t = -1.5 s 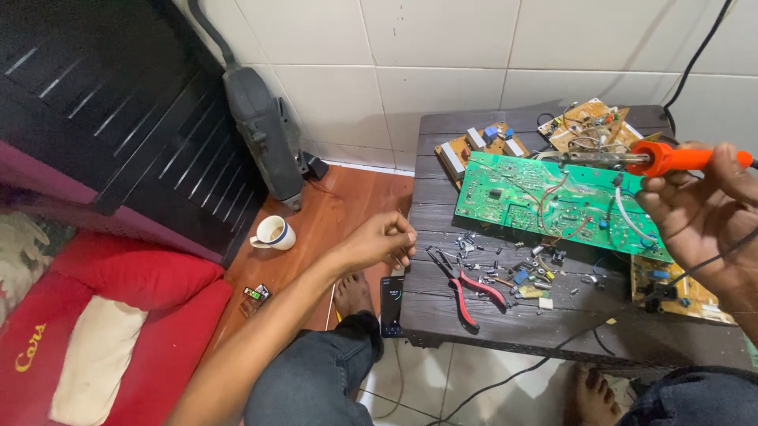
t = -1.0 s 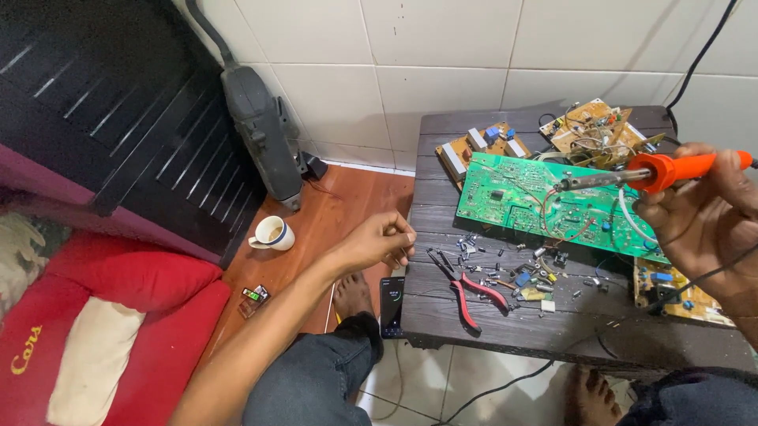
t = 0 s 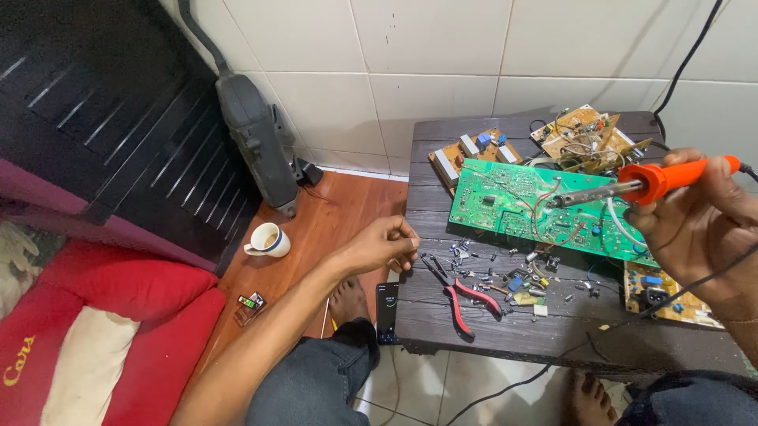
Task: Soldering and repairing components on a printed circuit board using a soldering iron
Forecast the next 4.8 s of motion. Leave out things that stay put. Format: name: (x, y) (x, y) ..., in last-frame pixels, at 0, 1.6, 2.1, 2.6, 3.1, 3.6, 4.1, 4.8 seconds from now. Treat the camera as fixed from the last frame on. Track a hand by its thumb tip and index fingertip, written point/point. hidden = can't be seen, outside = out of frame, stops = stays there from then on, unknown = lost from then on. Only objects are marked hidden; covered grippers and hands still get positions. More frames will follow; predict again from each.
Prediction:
orange soldering iron: (646, 185) (676, 179) (661, 186) (648, 193) (621, 193) (599, 197) (580, 208) (570, 216)
thin solder wire: (420, 246) (439, 186) (452, 203) (452, 223) (452, 243) (474, 242) (483, 242) (496, 243)
left hand: (419, 241)/(411, 244) (422, 167)/(419, 163) (445, 202)/(440, 176) (425, 181)/(426, 177) (445, 249)/(441, 251) (465, 240)/(454, 253) (471, 241)/(467, 251) (479, 248)/(470, 247)
right hand: (712, 162)/(670, 164) (706, 220)/(696, 183) unknown

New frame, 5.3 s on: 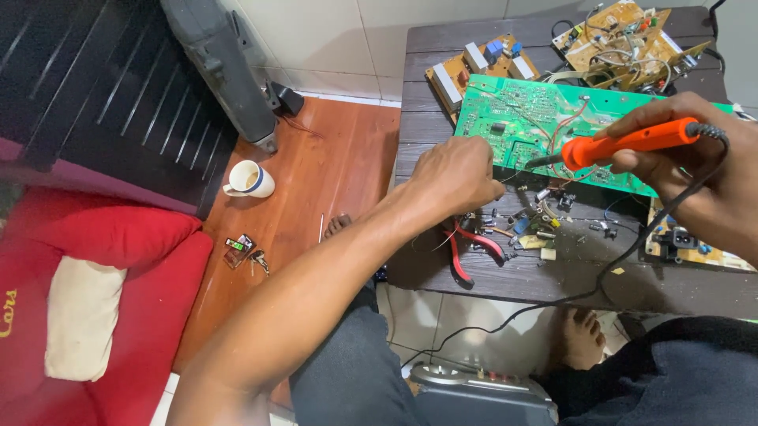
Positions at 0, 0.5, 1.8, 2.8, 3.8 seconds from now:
left hand: (491, 190)/(472, 185) (491, 190)/(473, 185) (490, 182)/(475, 179) (497, 178)/(480, 174) (493, 174)/(484, 171)

